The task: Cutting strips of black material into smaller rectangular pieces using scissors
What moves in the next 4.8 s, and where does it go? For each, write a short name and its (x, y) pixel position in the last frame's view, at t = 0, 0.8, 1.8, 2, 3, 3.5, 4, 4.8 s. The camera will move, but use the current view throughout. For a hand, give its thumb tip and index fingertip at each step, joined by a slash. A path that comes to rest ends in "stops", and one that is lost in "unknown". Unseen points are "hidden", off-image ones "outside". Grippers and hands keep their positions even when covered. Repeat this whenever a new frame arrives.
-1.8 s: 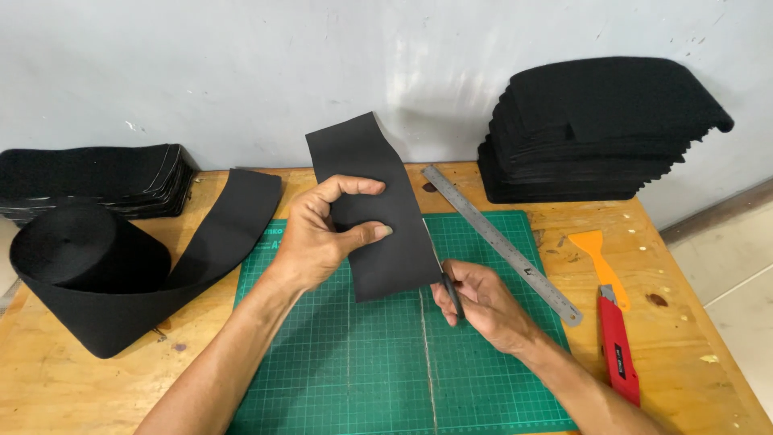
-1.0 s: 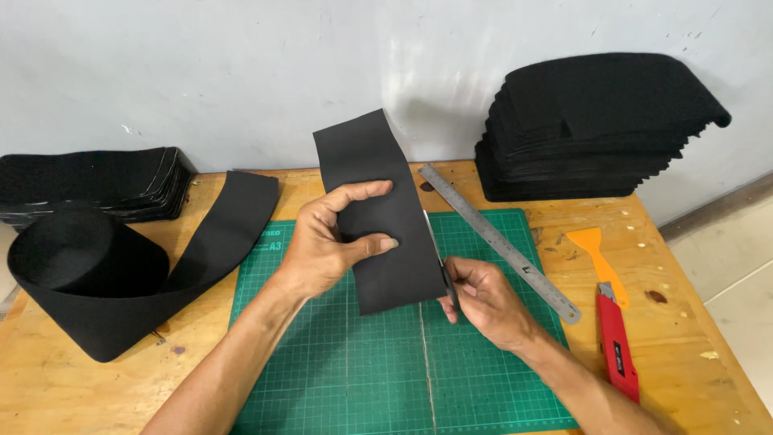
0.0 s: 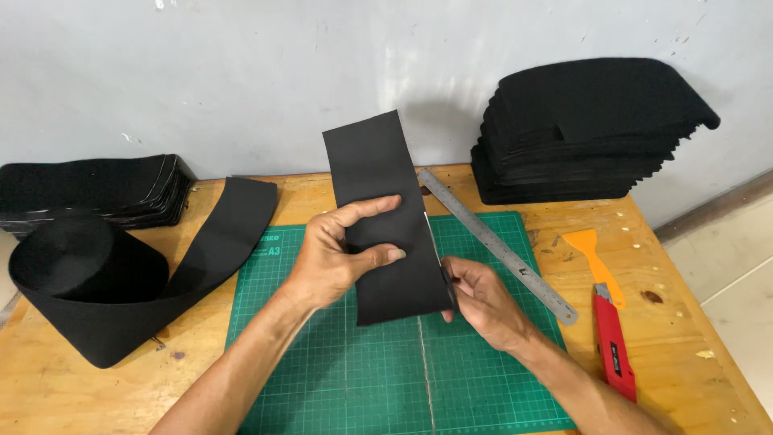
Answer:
black rectangular fabric piece: (389, 222) (391, 266) (405, 301) (407, 301) (417, 326) (415, 331) (380, 320) (381, 259)
black-handled scissors: (443, 269) (438, 277) (441, 269) (443, 271) (451, 261) (454, 248) (476, 227) (499, 218)
left hand: (401, 254)/(395, 200) (387, 231)/(381, 191) (403, 243)/(393, 200) (401, 241)/(393, 199) (420, 263)/(415, 218) (419, 269)/(419, 225) (404, 281)/(406, 262) (378, 244)/(379, 233)
right hand: (432, 285)/(440, 301) (427, 306)/(424, 285) (432, 283)/(437, 300) (426, 277)/(432, 300) (437, 272)/(440, 292) (443, 264)/(447, 283) (461, 253)/(474, 239) (476, 237)/(487, 227)

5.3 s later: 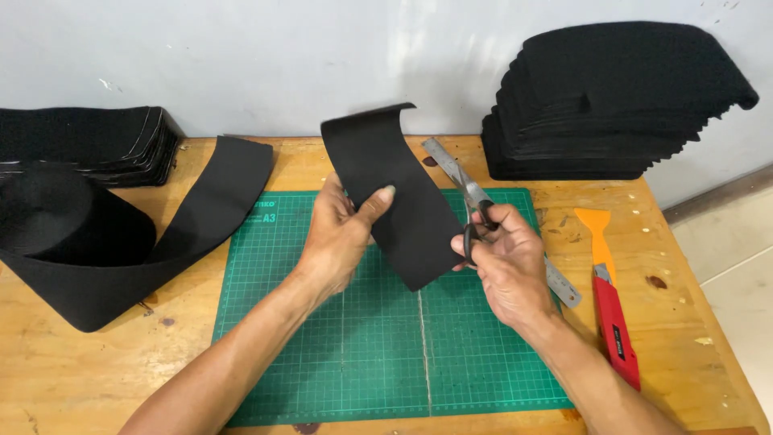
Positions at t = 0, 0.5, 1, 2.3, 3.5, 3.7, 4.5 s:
black rectangular fabric piece: (394, 187) (414, 217) (395, 243) (354, 196) (364, 208) (363, 207) (369, 212)
black-handled scissors: (472, 211) (479, 208) (476, 210) (503, 208) (435, 258) stops
left hand: (390, 184)/(375, 173) (441, 280)/(421, 166) (410, 260)/(407, 257) (397, 195)/(369, 175) (406, 215)/(389, 193) (406, 217)/(389, 195) (411, 226)/(396, 204)
right hand: (454, 239)/(477, 218) (463, 236)/(488, 204) (454, 237)/(475, 212) (481, 232)/(470, 239) (435, 282)/(441, 299) (434, 276)/(434, 298) (435, 287)/(433, 294)

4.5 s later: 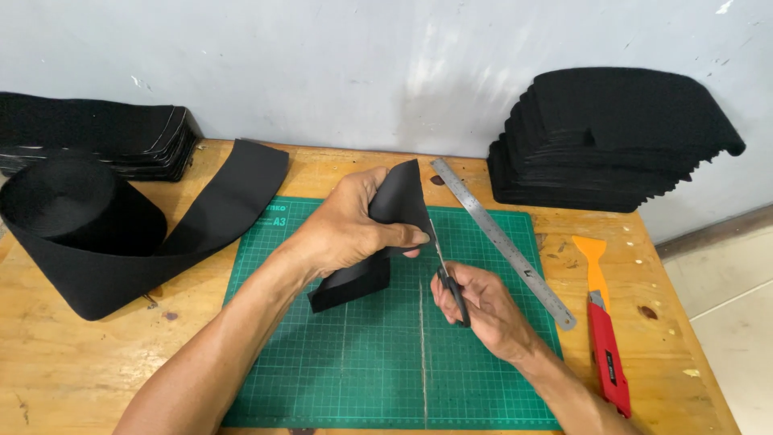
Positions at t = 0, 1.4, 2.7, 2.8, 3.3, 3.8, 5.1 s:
black rectangular fabric piece: (386, 221) (390, 222) (385, 218) (384, 217) (385, 220) (390, 227) (393, 266)
black-handled scissors: (446, 274) (451, 270) (442, 275) (442, 274) (443, 274) (446, 276) (479, 249)
right hand: (442, 299)/(439, 306) (445, 294)/(442, 303) (439, 300)/(445, 314) (440, 294)/(439, 311) (450, 295)/(438, 308) (444, 292)/(446, 313) (454, 274)/(465, 260)

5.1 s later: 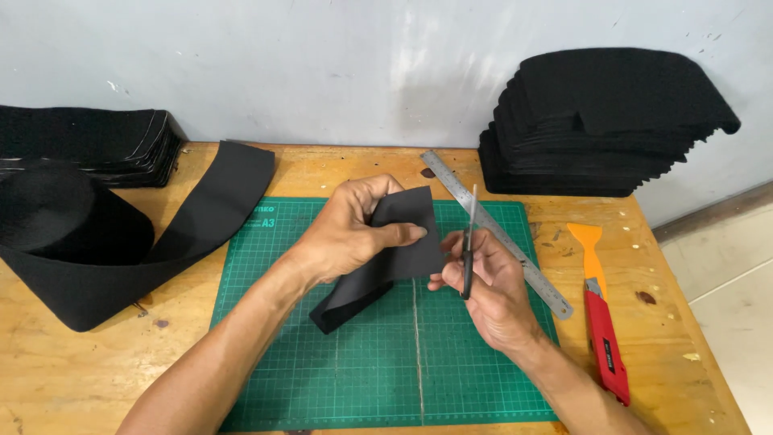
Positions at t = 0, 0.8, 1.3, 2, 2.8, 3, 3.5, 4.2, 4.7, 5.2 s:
black rectangular fabric piece: (380, 263) (373, 257) (374, 258) (376, 261) (376, 258) (375, 260) (374, 269) (381, 279) (409, 260) (414, 233)
black-handled scissors: (469, 242) (440, 263) (441, 264) (442, 268) (446, 266) (443, 266) (449, 253) (473, 233) (528, 206) (477, 223)
left hand: (421, 232)/(412, 217) (412, 224)/(400, 204) (414, 226)/(404, 205) (415, 220)/(403, 208) (410, 215)/(403, 196) (412, 218)/(404, 199) (418, 229)/(414, 212) (426, 232)/(425, 221) (404, 244)/(395, 232) (393, 246)/(329, 145)
right hand: (443, 268)/(455, 254) (425, 286)/(439, 302) (422, 283)/(439, 303) (449, 282)/(435, 302) (431, 283)/(433, 298) (429, 283)/(431, 301) (439, 272)/(440, 287) (450, 257)/(461, 234) (503, 217)/(510, 221) (460, 240)/(490, 216)

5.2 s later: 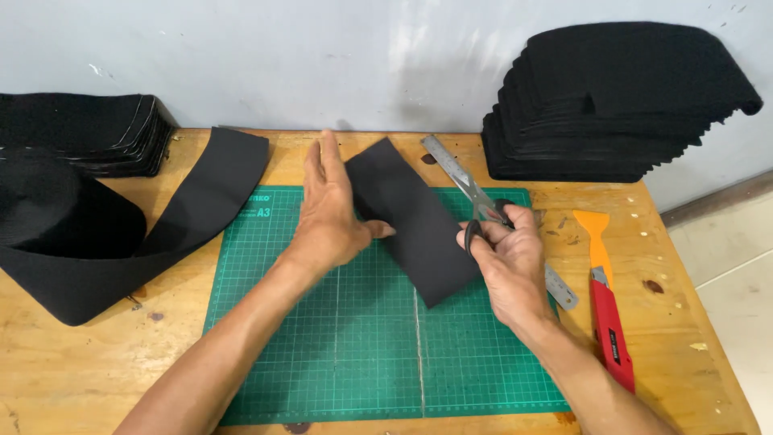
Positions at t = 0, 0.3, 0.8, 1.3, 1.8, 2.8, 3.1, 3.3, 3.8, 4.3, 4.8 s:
black rectangular fabric piece: (413, 222) (417, 262) (398, 231) (355, 205) (352, 199) (361, 211) (362, 215) (364, 220) (368, 228) (372, 235) (377, 240)
black-handled scissors: (479, 211) (466, 220) (463, 222) (444, 244) (434, 255) (438, 251) (437, 256) (439, 251) (441, 251) stops
left hand: (392, 236)/(324, 130) (428, 284)/(430, 258) (421, 255)/(413, 224) (404, 200)/(391, 168) (401, 195)/(390, 151) (411, 208)/(400, 174) (414, 213)/(405, 178) (417, 216)/(410, 182) (414, 210)/(410, 190) (416, 216)/(414, 198) (425, 222)/(420, 204)
right hand: (462, 229)/(492, 204) (445, 247)/(469, 213) (444, 245)/(465, 222) (434, 266)/(432, 279) (425, 278)/(433, 293) (424, 276)/(435, 293) (423, 278)/(433, 295) (421, 272)/(432, 292) (427, 274)/(433, 288) (426, 275)/(433, 289) (429, 268)/(437, 285)

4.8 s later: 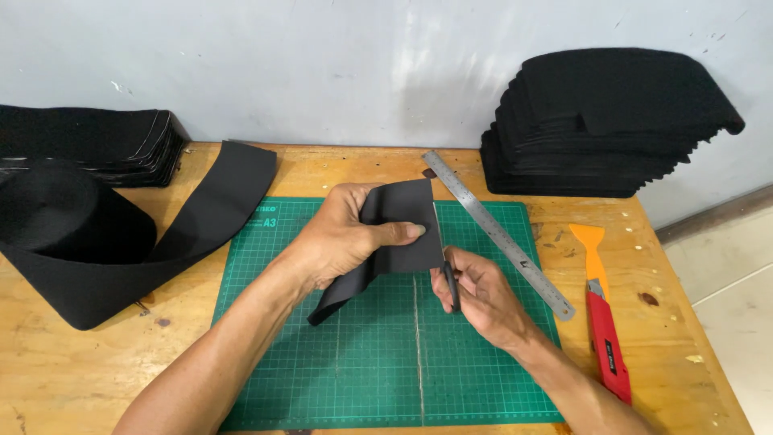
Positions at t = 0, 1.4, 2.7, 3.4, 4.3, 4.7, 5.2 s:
black rectangular fabric piece: (380, 249) (383, 250) (427, 215) (357, 141) (373, 159) (376, 166) (379, 163)
black-handled scissors: (446, 259) (485, 227) (494, 227) (453, 249) stops
left hand: (426, 232)/(422, 215) (421, 270)/(420, 249) (433, 214)/(420, 199) (399, 183)/(370, 148) (403, 191)/(383, 160) (406, 195)/(386, 163) (413, 203)/(391, 171)
right hand: (430, 277)/(437, 294) (470, 244)/(460, 253) (462, 246)/(483, 232) (446, 270)/(448, 280) (436, 279)/(443, 291) stops

